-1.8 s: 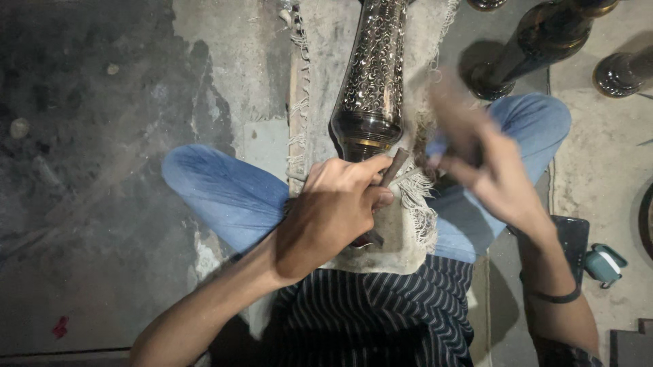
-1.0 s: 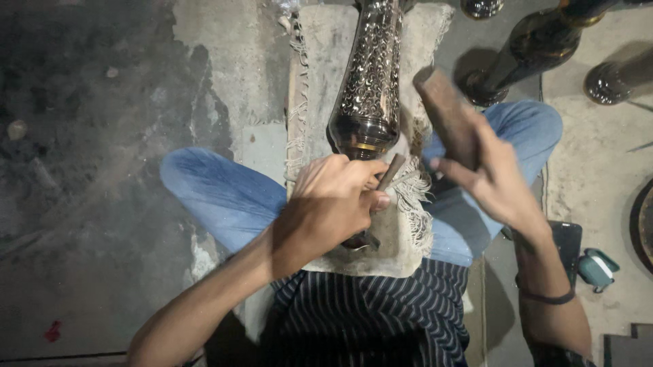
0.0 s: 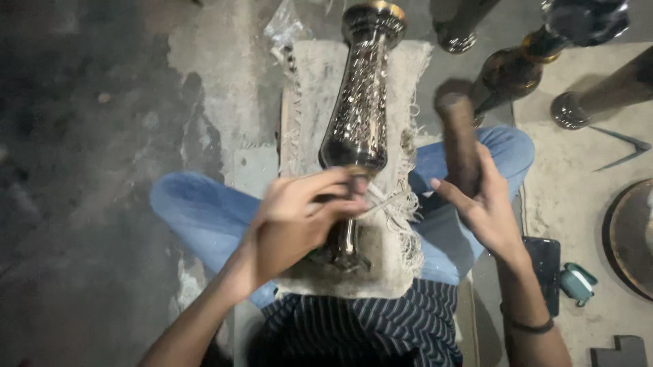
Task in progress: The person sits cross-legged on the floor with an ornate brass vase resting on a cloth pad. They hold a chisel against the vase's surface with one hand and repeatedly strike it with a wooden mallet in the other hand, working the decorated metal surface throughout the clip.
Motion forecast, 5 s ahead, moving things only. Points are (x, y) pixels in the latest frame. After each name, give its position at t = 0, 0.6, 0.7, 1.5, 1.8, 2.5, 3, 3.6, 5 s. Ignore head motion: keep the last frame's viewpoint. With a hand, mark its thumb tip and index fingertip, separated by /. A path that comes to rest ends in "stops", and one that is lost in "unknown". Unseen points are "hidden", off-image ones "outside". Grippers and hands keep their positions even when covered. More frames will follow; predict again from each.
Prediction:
metal chisel: (357, 190) (267, 177) (267, 177) (310, 148) (381, 106) (409, 124) (417, 139) (438, 166) (434, 153)
wooden mallet stick: (460, 145) (460, 161) (459, 159) (471, 158) (479, 173) (515, 83) (585, 75) (530, 169) (580, 163)
left hand: (351, 201)/(361, 187) (278, 182)/(272, 169) (278, 180)/(270, 170) (327, 164)/(320, 147) (381, 136)/(393, 105) (388, 140)/(412, 114) (400, 156)/(429, 123) (407, 165)/(465, 148) (412, 156)/(454, 140)
right hand: (432, 184)/(456, 142) (437, 182)/(455, 164) (437, 179)/(453, 162) (443, 174)/(462, 162) (445, 196)/(451, 182) (488, 130)/(494, 41) (522, 138)/(571, 58) (519, 190)/(535, 159) (521, 178)/(573, 138)

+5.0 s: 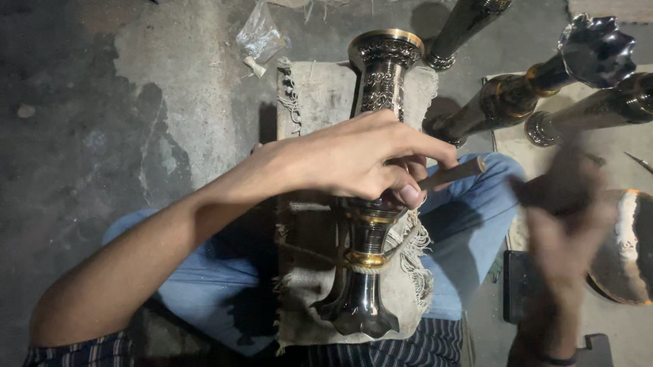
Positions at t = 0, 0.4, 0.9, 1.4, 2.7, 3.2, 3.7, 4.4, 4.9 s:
metal chisel: (437, 180) (433, 175) (391, 148) (370, 152) (380, 153) (364, 159) (366, 150) (381, 159) (412, 166)
wooden mallet stick: (561, 183) (518, 155) (535, 49) (443, 39) (437, 105) (410, 79) (430, 75) (436, 95) (484, 128)
left hand: (415, 185)/(456, 167) (400, 188)/(417, 180) (372, 161)/(389, 149) (364, 169)/(367, 170) (373, 166)/(377, 147) (367, 174)/(367, 174) (378, 169)/(373, 164) (375, 170)/(373, 148) (398, 181)/(410, 161)
right hand: (508, 198)/(553, 159) (499, 183)/(522, 123) (504, 109)/(525, 31) (457, 100)/(436, 25) (482, 126)/(443, 63) (447, 125)/(426, 31) (464, 117)/(457, 27) (492, 132)/(437, 59) (503, 167)/(493, 93)

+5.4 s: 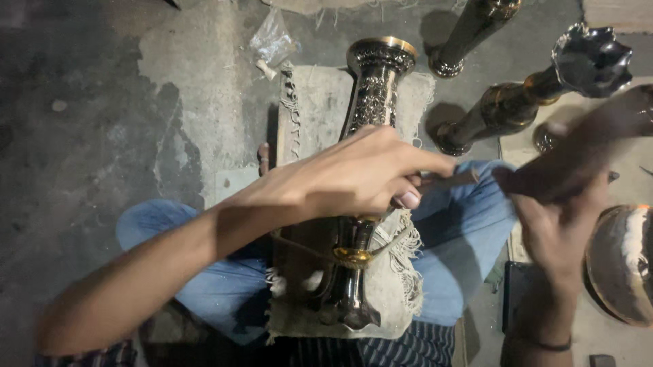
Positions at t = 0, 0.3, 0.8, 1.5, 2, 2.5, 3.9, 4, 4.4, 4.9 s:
metal chisel: (435, 185) (442, 208) (440, 229) (373, 162) (377, 169) (390, 177) (438, 225) (444, 207) (418, 173) (425, 179)
wooden mallet stick: (576, 153) (557, 216) (506, 254) (513, 175) (442, 127) (472, 135) (515, 235) (546, 244) (499, 207) (588, 144)
left hand: (408, 186)/(445, 164) (420, 210)/(465, 197) (418, 232)/(477, 231) (369, 174)/(377, 167) (371, 183)/(380, 184) (384, 189)/(389, 189) (419, 215)/(463, 217) (415, 202)/(438, 207) (387, 177)/(426, 152) (388, 179)/(437, 158)
right hand: (503, 183)/(556, 128) (495, 198)/(564, 186) (468, 225)/(489, 227) (467, 197)/(484, 175) (513, 146)/(475, 71) (510, 161)/(463, 93) (489, 238)/(524, 227) (478, 234)/(519, 220) (455, 220)/(489, 191) (523, 173)/(582, 98)

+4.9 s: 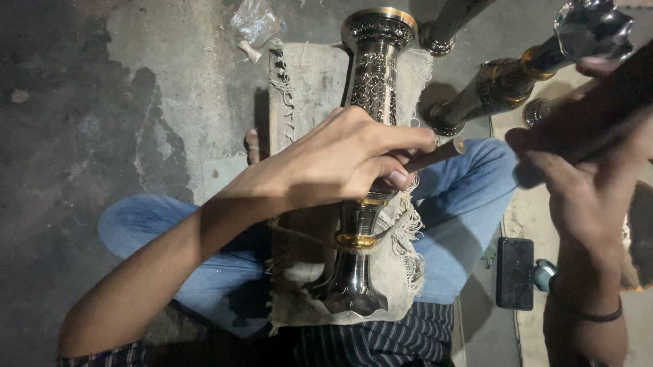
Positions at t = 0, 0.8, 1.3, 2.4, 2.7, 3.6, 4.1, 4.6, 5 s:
metal chisel: (424, 160) (395, 147) (369, 157) (423, 162) (446, 192) (439, 192) (407, 164) (372, 157) (336, 177)
wooden mallet stick: (587, 117) (531, 53) (445, 100) (532, 160) (558, 177) (589, 196) (509, 108) (426, 99) (393, 123)
left hand: (387, 161)/(435, 138) (371, 165)/(383, 149) (363, 172)/(372, 178) (409, 172)/(458, 144) (403, 172)/(481, 175) (406, 180)/(467, 171) (382, 183)/(384, 177) (365, 164)/(374, 158) (358, 177)/(362, 183)
right hand: (521, 150)/(581, 70) (534, 119)/(557, 24) (503, 126)/(454, 56) (476, 194)/(512, 152) (499, 199)/(541, 168) (519, 191)/(576, 144) (531, 166)/(545, 92) (489, 95)/(440, 53) (446, 107)/(382, 50)

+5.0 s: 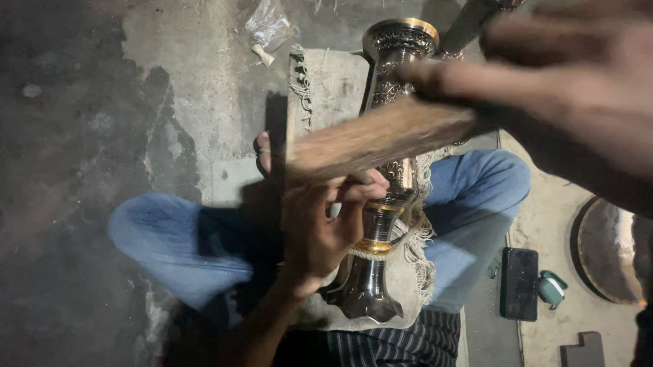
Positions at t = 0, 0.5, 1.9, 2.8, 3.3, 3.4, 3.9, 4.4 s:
metal chisel: (349, 181) (411, 170) (443, 216) (366, 173) (295, 225) (294, 222) (276, 204) (411, 149)
wooden mallet stick: (408, 131) (535, 98) (539, 220) (493, 199) (352, 320) (351, 329) (364, 327) (457, 230)
engraved dark brass vase with gold bands: (389, 171) (389, 171) (389, 171) (389, 171) (370, 167) (373, 166) (374, 162) (366, 163)
left hand: (371, 183)/(375, 188) (401, 179)/(418, 164) (415, 189)/(471, 198) (365, 175)/(388, 168) (322, 235)/(302, 217) (322, 231)/(303, 214) (295, 209)/(279, 195) (399, 170)/(422, 136)
right hand: (461, 117)/(401, 59) (497, 143)/(531, 74) (499, 206)/(548, 191) (459, 212)/(492, 192) (372, 307)/(358, 279) (366, 313)/(353, 284) (367, 318)/(352, 292) (424, 224)/(432, 226)

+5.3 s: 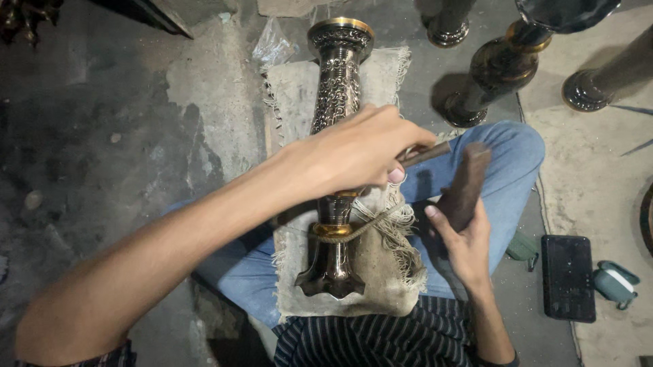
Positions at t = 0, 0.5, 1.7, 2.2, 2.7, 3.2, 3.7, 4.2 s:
metal chisel: (416, 158) (423, 165) (427, 164) (429, 169) (426, 160) (425, 155) (433, 164) (438, 179)
wooden mallet stick: (462, 194) (514, 165) (488, 194) (500, 186) (500, 159) (571, 135) (511, 172) (533, 197)
left hand: (390, 171)/(430, 150) (395, 175)/(437, 152) (409, 181)/(451, 147) (403, 183)/(455, 154) (389, 158)/(446, 139) (371, 163)/(430, 134) (406, 172)/(457, 144) (411, 181)/(463, 165)
right hand: (429, 209)/(446, 192) (458, 196)/(495, 158) (440, 211)/(482, 184) (448, 201)/(500, 162) (480, 188)/(513, 140) (508, 176)/(552, 122) (482, 199)/(523, 152) (466, 212)/(512, 187)

